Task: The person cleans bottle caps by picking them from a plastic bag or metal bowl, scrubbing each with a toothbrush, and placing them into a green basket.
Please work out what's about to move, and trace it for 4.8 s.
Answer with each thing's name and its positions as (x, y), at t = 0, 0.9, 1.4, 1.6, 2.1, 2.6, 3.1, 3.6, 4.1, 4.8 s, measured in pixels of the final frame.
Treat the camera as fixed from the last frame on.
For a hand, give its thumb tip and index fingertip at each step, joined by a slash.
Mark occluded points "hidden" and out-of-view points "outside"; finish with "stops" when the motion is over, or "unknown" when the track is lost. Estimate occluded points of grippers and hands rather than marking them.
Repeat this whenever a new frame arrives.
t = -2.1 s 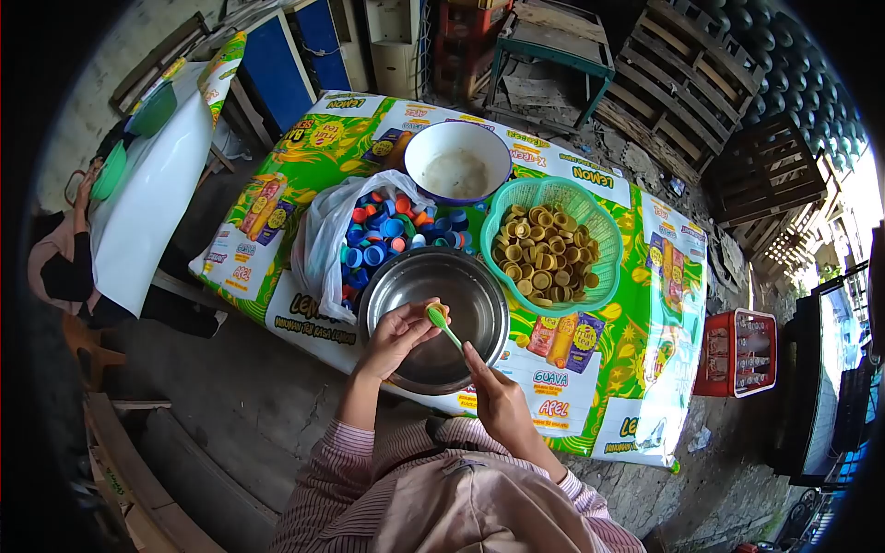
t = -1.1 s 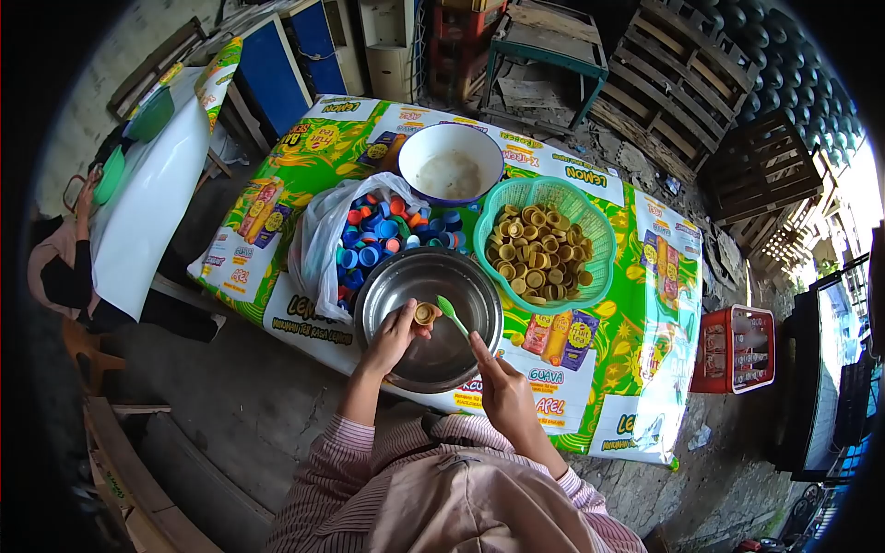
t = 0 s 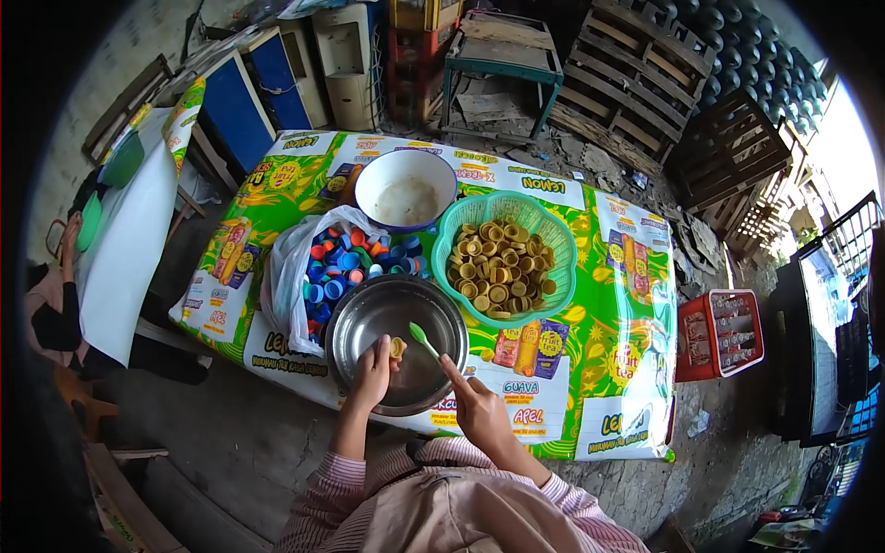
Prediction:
green toothbrush: (433, 351) (543, 383) (461, 307) (394, 268) (411, 280) (482, 314) (483, 329) (433, 245) (427, 227) (369, 227)
steel bowl: (397, 344) (397, 344) (394, 344) (398, 348) (404, 361) (431, 381) (426, 377) (416, 366) stops
gold bottle cap: (396, 347) (532, 266) hidden hidden hidden hidden hidden hidden hidden hidden
left hand: (386, 336)/(400, 347) (532, 282)/(530, 255) (316, 306)/(299, 288) (328, 327)/(317, 307) (304, 295)/(295, 276) (410, 291)/(417, 272) (422, 288)/(431, 272) (367, 254)/(368, 236) (346, 271)/(351, 263) (330, 288)/(331, 253)
right hand: (456, 395)/(447, 357) (540, 420)/(550, 391) (443, 346)/(461, 337) (410, 288)/(412, 273) (424, 308)/(426, 285) (474, 350)/(489, 328) (466, 354)/(484, 333) (415, 282)/(428, 258) (398, 254)/(412, 254) (368, 257)/(375, 247)

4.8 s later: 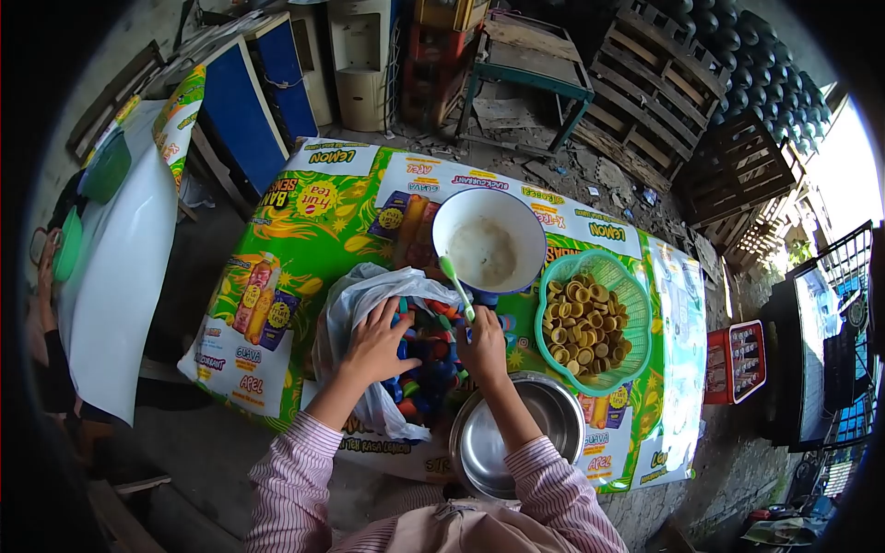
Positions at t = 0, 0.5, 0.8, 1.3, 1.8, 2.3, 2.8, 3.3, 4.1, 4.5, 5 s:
green toothbrush: (460, 292) (419, 289) (418, 288) (482, 290) (557, 357) (692, 296) (579, 428) (625, 444) (620, 447) (616, 443) (610, 439)
gold bottle cap: hidden hidden hidden hidden hidden hidden hidden (518, 430) (530, 429) (548, 434) (534, 440)
left hand: (414, 364)/(409, 319) (400, 358)/(395, 329) (401, 361)/(392, 330) (411, 320)/(415, 311) (412, 313)/(413, 304) (500, 362)/(503, 333) (538, 473)/(544, 445) (521, 438)/(523, 424) (530, 438)/(534, 423) (551, 440)/(558, 419) (540, 446)/(539, 436)
right hand: (461, 328)/(471, 318) (420, 326)/(434, 317) (428, 325)/(435, 319) (470, 323)/(473, 325) (521, 388)/(523, 381) (592, 333)/(619, 331) (540, 469)/(548, 454) (585, 478)/(594, 467) (584, 480)/(593, 470) (581, 474)/(595, 471) (588, 473)/(597, 460)

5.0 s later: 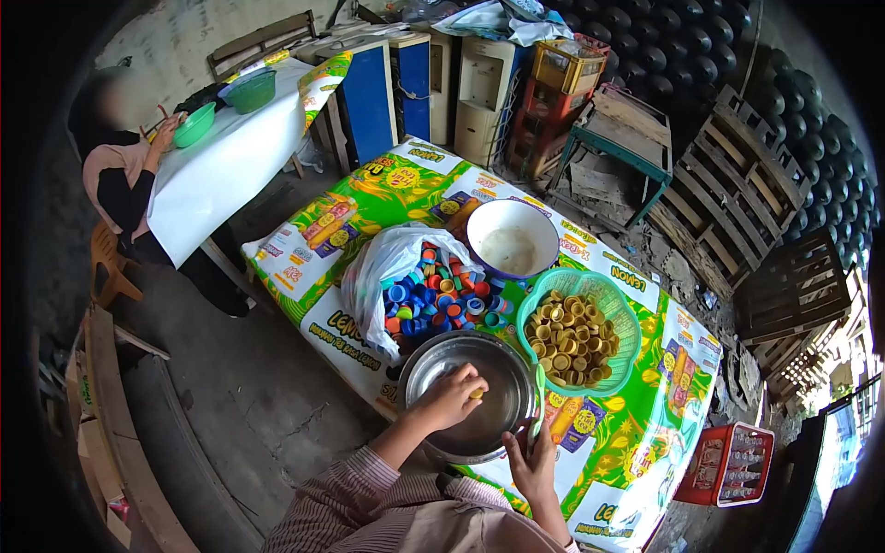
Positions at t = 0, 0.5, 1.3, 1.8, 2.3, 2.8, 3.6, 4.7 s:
green toothbrush: (541, 409) (496, 408) (480, 405) (487, 406) (487, 404) (493, 402) (491, 409) (487, 416)
left hand: (479, 402)/(483, 391) (473, 390)/(480, 373) (462, 371)/(472, 383) (466, 370)/(473, 393) (459, 373)/(471, 395) (462, 373)/(475, 395) (477, 388)/(476, 359) (475, 402)/(476, 337)
right hand: (506, 434)/(521, 428) (501, 447)/(510, 413) (480, 440)/(489, 410) (487, 441)/(495, 411) (489, 441)/(493, 412) (487, 439)/(497, 409) (493, 447)/(501, 414) (490, 453)/(497, 419)

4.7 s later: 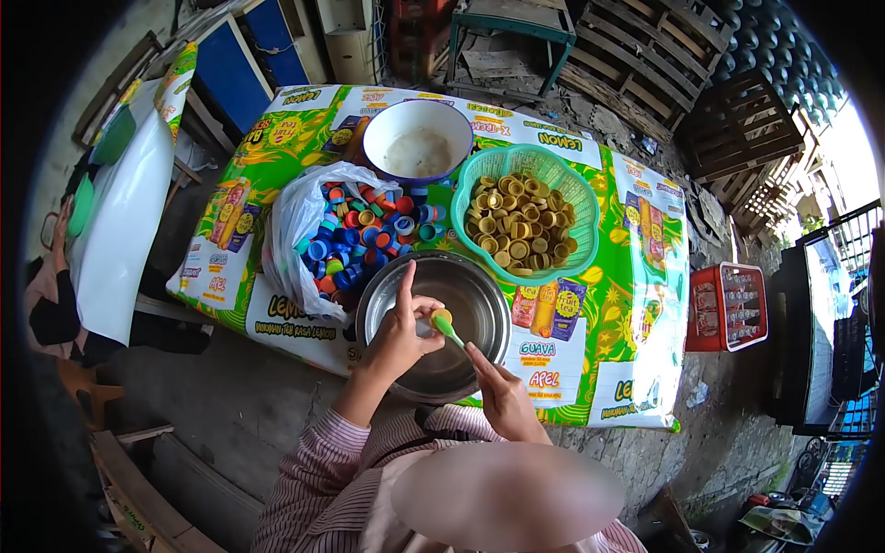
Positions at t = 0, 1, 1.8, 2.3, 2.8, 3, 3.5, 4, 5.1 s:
green toothbrush: (460, 343) (512, 339) (493, 356) (498, 351) (504, 349) (502, 348) (470, 327) (471, 325) (460, 330)
gold bottle cap: (441, 318) (468, 306) hidden hidden hidden hidden hidden hidden hidden
gold bottle cap: hidden hidden hidden (407, 276) (433, 318) (436, 316) (439, 320) (433, 313) (435, 308)
left hand: (442, 332)/(411, 263) (467, 316)/(474, 297) (361, 222)/(364, 220) (409, 288)/(413, 237) (432, 329)/(439, 268) (432, 329)/(436, 266) (437, 336)/(401, 272) (433, 326)/(435, 301) (418, 307)/(434, 299)
right hand: (480, 381)/(472, 344) (523, 377)/(525, 340) (502, 395)/(503, 360) (506, 387)/(508, 354) (515, 383)/(514, 351) (513, 383)/(512, 351) (484, 363)/(480, 329) (484, 369)/(481, 332) (479, 366)/(474, 331)

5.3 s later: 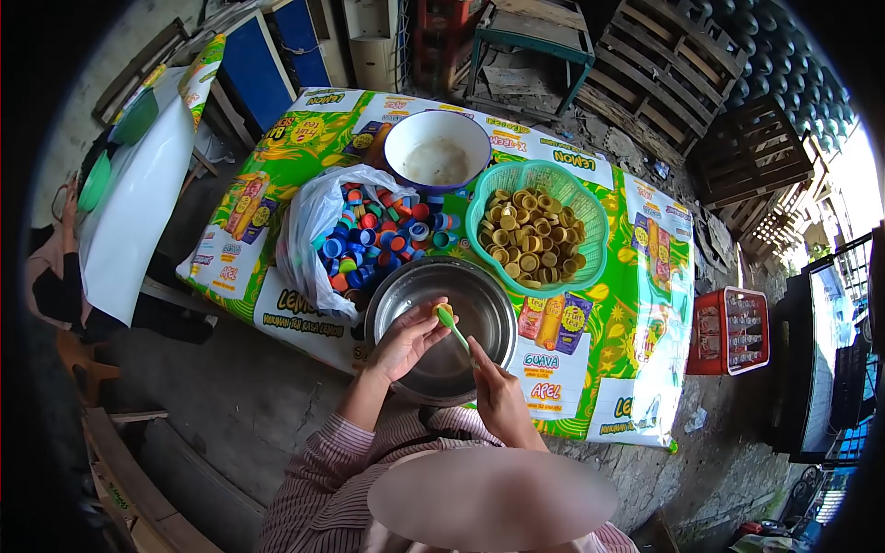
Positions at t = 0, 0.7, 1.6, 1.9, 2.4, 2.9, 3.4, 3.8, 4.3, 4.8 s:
green toothbrush: (459, 337) (452, 343) (449, 346) (462, 343) (460, 338) (490, 336) (497, 351) (496, 356) (511, 364) (549, 377)
gold bottle cap: (444, 312) (429, 318) (433, 322) (435, 322) (435, 323) (438, 323) (435, 348) (439, 343) (453, 339) hidden
left hand: (432, 316)/(444, 298) (421, 323)/(431, 312) (420, 303)/(437, 326) (428, 298)/(438, 331) (435, 300)/(437, 339) (443, 330)/(434, 320) (441, 362)/(439, 341) (446, 356)/(446, 334) (458, 353)/(463, 331) (557, 263)/(561, 209)
right hand: (480, 374)/(476, 338) (469, 376)/(466, 342) (475, 383)/(464, 348) (483, 376)/(477, 342) (480, 377)/(476, 340) (507, 376)/(502, 342) (511, 386)/(513, 353) (515, 390)/(512, 361) (522, 396)/(524, 369) (550, 408)/(558, 382)

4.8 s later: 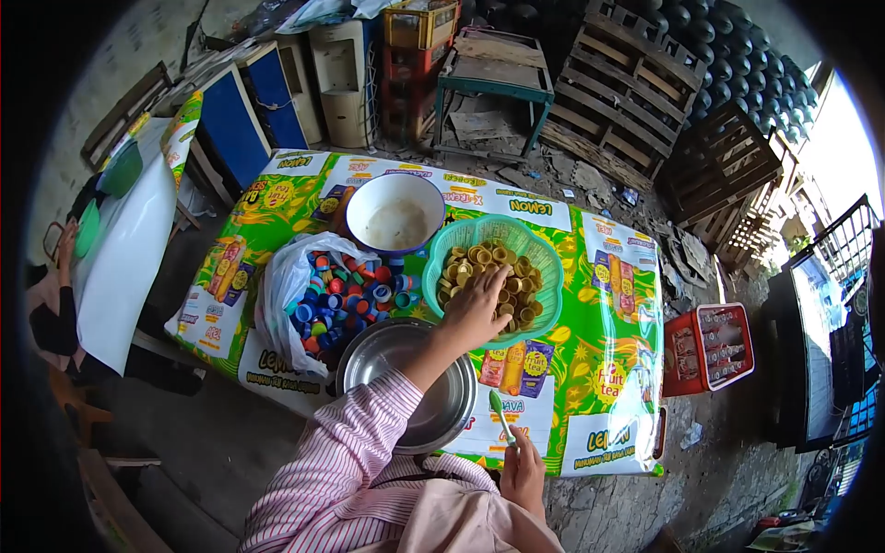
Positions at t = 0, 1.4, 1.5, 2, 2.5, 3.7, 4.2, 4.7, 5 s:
green toothbrush: (505, 423) (452, 407) (459, 400) (464, 407) (461, 407) (424, 390) (421, 392) (425, 389) (415, 397)
gold bottle cap: hidden (342, 316) (374, 349) (405, 376) stops
left hand: (506, 316)/(505, 266) (349, 325)/(349, 309) (382, 361)/(382, 343) (409, 387)/(415, 358) (409, 389)/(410, 355) (400, 380)/(408, 363) (392, 372)/(406, 366) (392, 360)/(408, 376) (392, 361)/(407, 380)
right hand: (509, 451)/(514, 427) (462, 436)/(462, 413) (469, 430)/(468, 408) (476, 433)/(475, 411) (473, 434)/(471, 411) (445, 422)/(440, 389) (439, 425)/(431, 393) (441, 421)/(433, 391) (437, 430)/(427, 401)

